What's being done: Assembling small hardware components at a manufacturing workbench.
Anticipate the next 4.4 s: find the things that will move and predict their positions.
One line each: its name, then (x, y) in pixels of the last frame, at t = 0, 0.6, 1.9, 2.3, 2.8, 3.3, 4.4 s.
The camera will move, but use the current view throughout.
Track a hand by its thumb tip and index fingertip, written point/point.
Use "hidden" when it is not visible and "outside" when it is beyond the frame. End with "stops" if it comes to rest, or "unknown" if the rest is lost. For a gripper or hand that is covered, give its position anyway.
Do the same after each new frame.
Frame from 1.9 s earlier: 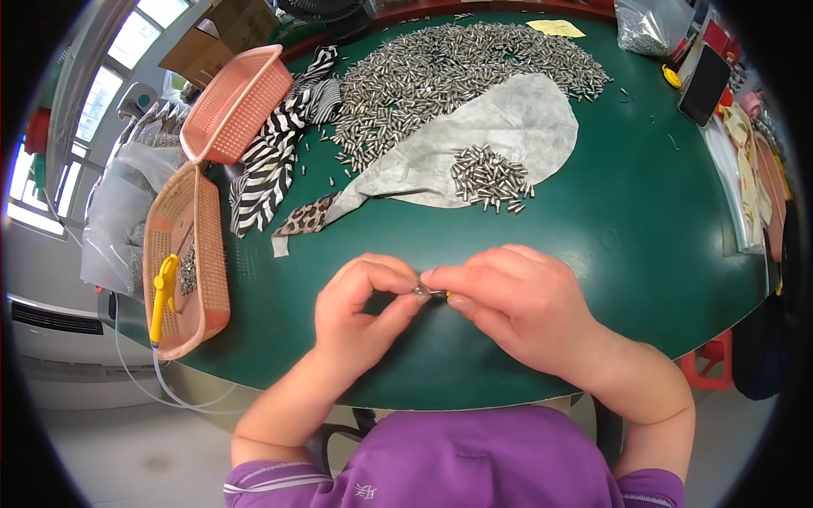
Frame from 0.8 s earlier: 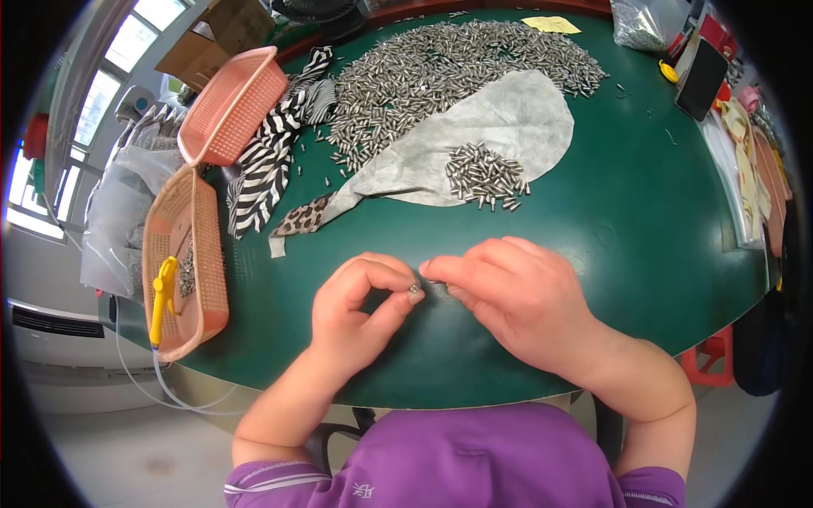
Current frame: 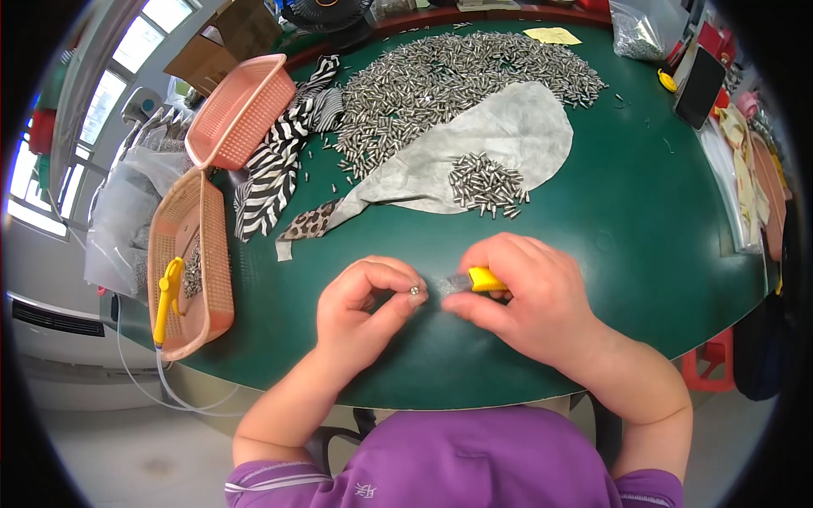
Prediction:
yellow utility knife: (483, 279) (469, 293) (528, 185) (540, 168) (536, 173) (536, 180) (520, 200)
left hand: (416, 300)/(408, 288) (416, 284)/(412, 276) (306, 300)/(290, 309) (303, 296)/(294, 301) (285, 293)/(291, 298) (293, 294)/(291, 301) (290, 316)/(293, 325)
right hand: (468, 294)/(463, 262) (470, 297)/(431, 260) (498, 188)/(507, 178) (515, 164)/(523, 158) (507, 171)/(515, 165) (504, 179)/(513, 172) (490, 202)/(494, 193)

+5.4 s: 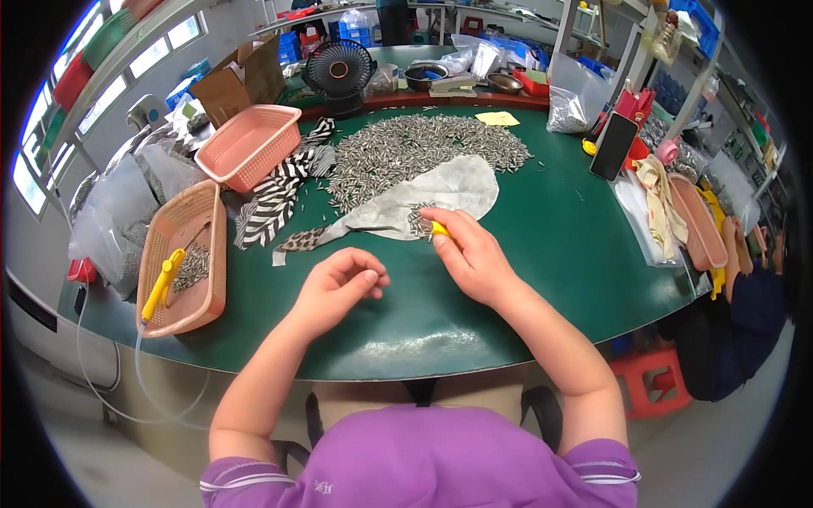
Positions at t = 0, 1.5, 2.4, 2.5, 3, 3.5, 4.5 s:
yellow utility knife: (440, 230) (416, 286) stops
left hand: (373, 274)/(376, 270) (387, 286)/(390, 286) (387, 286)/(391, 288) stops
right hand: (434, 239)/(428, 213) (425, 294)/(409, 274) stops

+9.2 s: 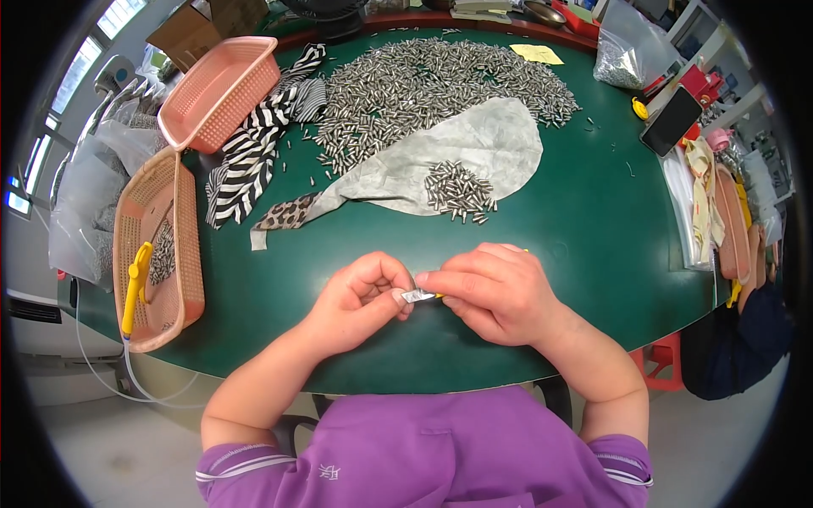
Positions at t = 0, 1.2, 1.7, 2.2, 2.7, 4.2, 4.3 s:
yellow utility knife: (437, 296) (417, 302) (427, 303) (422, 306) (421, 305) (432, 284) (432, 285)
left hand: (403, 294)/(404, 289) (405, 297)/(405, 295) (402, 301)/(403, 296) (405, 302)/(408, 296) (405, 302)/(408, 296) (409, 310)/(409, 308) (411, 314)/(410, 311)

